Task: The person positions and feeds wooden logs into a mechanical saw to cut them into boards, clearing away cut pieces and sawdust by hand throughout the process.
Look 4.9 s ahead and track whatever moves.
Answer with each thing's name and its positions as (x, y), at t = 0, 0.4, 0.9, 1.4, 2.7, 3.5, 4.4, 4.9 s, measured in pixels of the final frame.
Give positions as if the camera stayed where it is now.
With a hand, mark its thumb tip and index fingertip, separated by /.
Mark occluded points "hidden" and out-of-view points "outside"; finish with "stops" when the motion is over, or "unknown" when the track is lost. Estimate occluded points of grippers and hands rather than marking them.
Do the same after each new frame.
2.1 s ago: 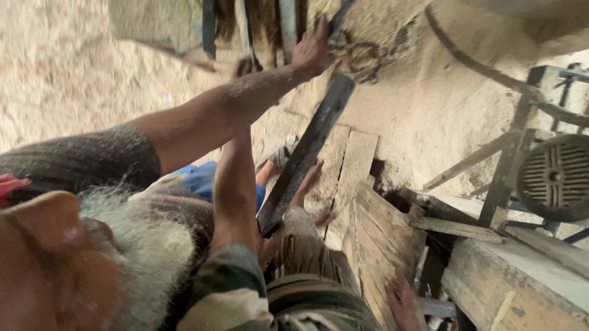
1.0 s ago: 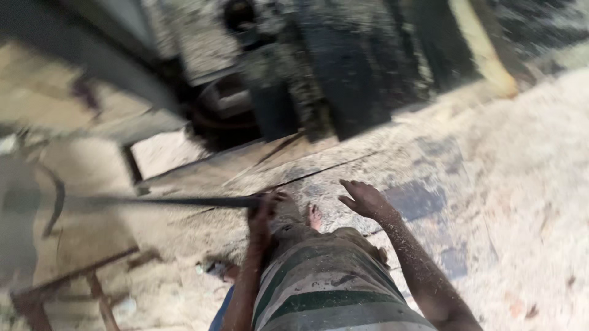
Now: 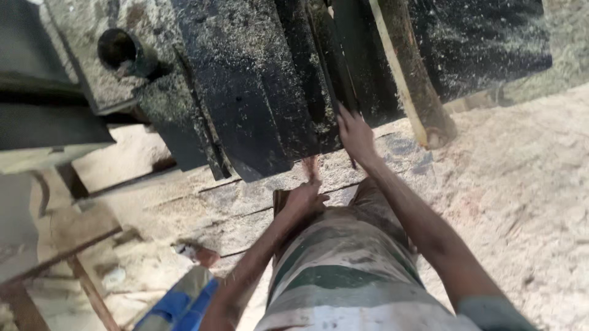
long flat metal bar: (332, 87) (211, 122) stops
sawn wood slab with bark edge: (410, 69) (410, 69) (326, 64) (282, 119) (224, 41) (202, 48) hidden hidden
slender bark-covered log: hidden hidden hidden hidden hidden hidden outside (568, 32)
left hand: (326, 201)/(316, 184) (330, 185)/(323, 180) (336, 173)/(330, 171) (325, 205)/(309, 198) (261, 137)/(252, 125) (242, 100)/(223, 82) (310, 236)/(307, 241) (336, 192)/(330, 200)
right hand: (341, 121)/(340, 106) (304, 66)/(309, 65) (322, 91)/(339, 48) (280, 170)/(299, 138) (255, 109)/(273, 84) (342, 127)/(341, 97) (472, 98)/(521, 65) (526, 103)/(571, 80)

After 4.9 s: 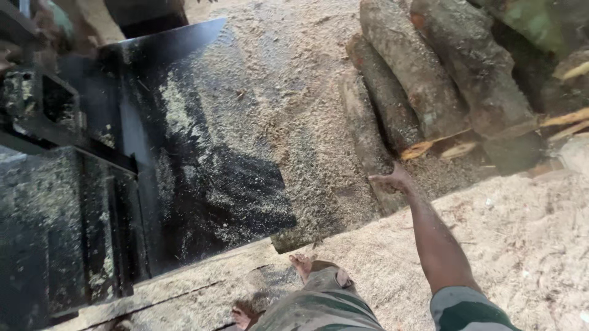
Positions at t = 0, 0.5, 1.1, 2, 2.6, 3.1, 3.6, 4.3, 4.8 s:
slender bark-covered log: (365, 133) (346, 139) (321, 147) (262, 172) (238, 180) (227, 180) (208, 217) (190, 188) (182, 162)
thick knobby brown log: (414, 69) hidden hidden (342, 126) (290, 125) stops
left hand: (264, 280)/(263, 290) (291, 257)/(291, 267) outside (311, 253)/(288, 232) (278, 260)/(279, 247) (281, 246)/(286, 239) (278, 293)/(278, 279) (251, 261)/(255, 251) (246, 222)/(247, 218)
right hand: (368, 176)/(392, 157) (366, 159)/(394, 132) (329, 216)/(349, 180) (341, 170)/(355, 149) (276, 237)/(286, 223) (264, 235)/(278, 203) (257, 281)/(268, 253) (226, 249)/(245, 228) (209, 216)/(223, 201)

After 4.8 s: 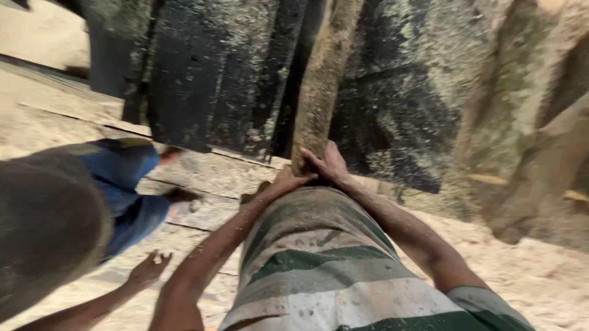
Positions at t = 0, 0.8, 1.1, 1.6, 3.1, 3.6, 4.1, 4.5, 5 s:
slender bark-covered log: (324, 83) (332, 45) (341, 32) (345, 18) (362, 51) (323, 127) (304, 128) (310, 90) (320, 75)
left hand: (316, 178)/(311, 170) (337, 107)/(303, 93) (320, 104)/(312, 82) (320, 85)/(314, 63) (228, 222)/(218, 219) (301, 216)/(289, 191) (297, 224)/(273, 187) (306, 190)/(280, 155) (321, 143)/(283, 111)
right hand: (303, 150)/(315, 144) (331, 73)/(346, 66) (351, 67)/(349, 72) (358, 40)/(359, 47) (387, 81)/(407, 72) (297, 176)/(331, 157) (289, 179)/(315, 158) (298, 144)/(322, 128) (317, 96)/(340, 83)

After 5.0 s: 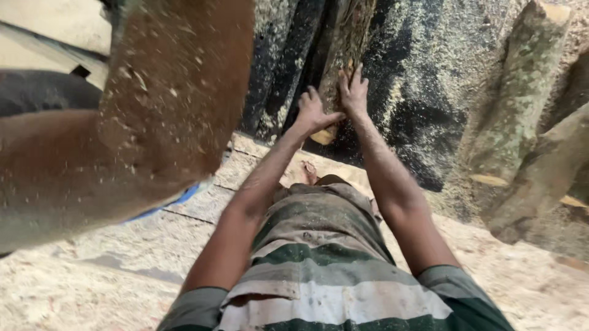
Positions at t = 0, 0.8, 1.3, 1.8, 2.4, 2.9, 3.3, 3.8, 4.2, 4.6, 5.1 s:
slender bark-covered log: (345, 55) (353, 28) (369, 1) (361, 39) (349, 87) (304, 108) (318, 83) (321, 73) (322, 55) (308, 56) hidden
left hand: (344, 119)/(307, 85) (319, 76)/(321, 50) (311, 148)/(310, 135) (266, 208)/(261, 198) (279, 199)/(272, 181) (272, 204)/(267, 174) (292, 154)/(295, 128) (300, 137)/(300, 113) (302, 107)/(303, 84) (286, 116)/(287, 100) (250, 238)/(245, 234)
right hand: (343, 73)/(364, 64) (359, 54)/(363, 46) outside (402, 67)/(393, 68) (338, 89)/(363, 80) (283, 133)/(315, 120) (305, 89)/(334, 80) (322, 110)/(325, 105) (333, 82)/(327, 80) (343, 155)/(354, 138) (353, 181)/(367, 163)

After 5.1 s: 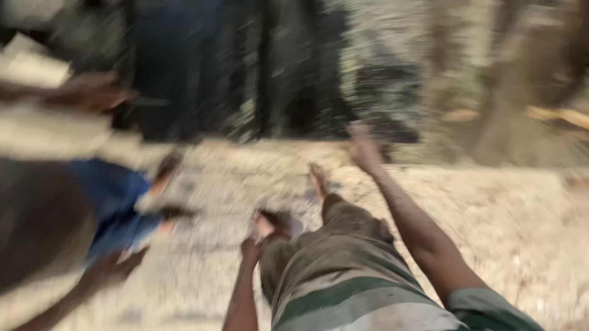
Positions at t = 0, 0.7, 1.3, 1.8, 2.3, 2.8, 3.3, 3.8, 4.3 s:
thick knobby brown log: (520, 83) (508, 119) (501, 102) (434, 86) (369, 104) (356, 128) (307, 153) (302, 111) (316, 67)
left hand: (266, 235)/(261, 233) (271, 232)/(268, 240) (311, 200)/(307, 200) (408, 144)/(392, 134) (379, 183)/(357, 159) (369, 188)/(361, 174) (326, 224)/(312, 211) (317, 186)/(281, 169) (328, 140)/(291, 131)
right hand: (343, 146)/(350, 125) (490, 139)/(506, 144) (479, 117)/(492, 120) (432, 115)/(453, 86) (371, 161)/(401, 143) (373, 177)/(376, 153) (324, 204)/(331, 187) (316, 164)/(330, 153) (328, 116)/(337, 108)

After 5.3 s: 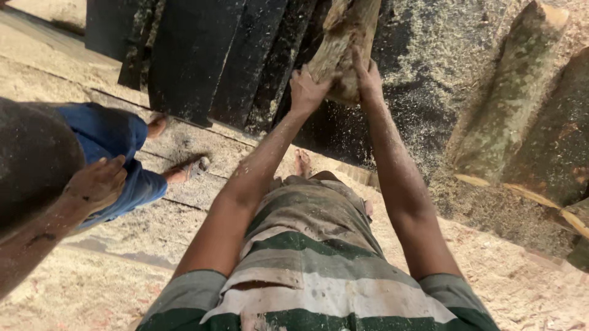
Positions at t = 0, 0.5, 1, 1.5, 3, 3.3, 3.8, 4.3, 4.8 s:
long flat metal bar: (296, 64) (296, 64) (296, 64) (278, 86) (205, 53) stops
thick knobby brown log: (348, 46) (348, 33) (350, 13) hidden (325, 130) (313, 126) (321, 73) (326, 32) (341, 14)
left hand: (338, 76)/(302, 62) (326, 72)/(307, 51) (275, 164)/(269, 156) (255, 139)/(259, 143) (298, 185)/(298, 183) (296, 213)/(273, 165) (305, 149)/(283, 107) (315, 96)/(293, 55) (330, 78)/(303, 54)
right hand: (356, 55)/(370, 63) (365, 50)/(362, 56) outside (324, 77)/(323, 71) (318, 170)/(337, 160) (295, 173)/(325, 152) (298, 113)/(334, 102) (310, 51)/(346, 45) (330, 71)/(343, 59)

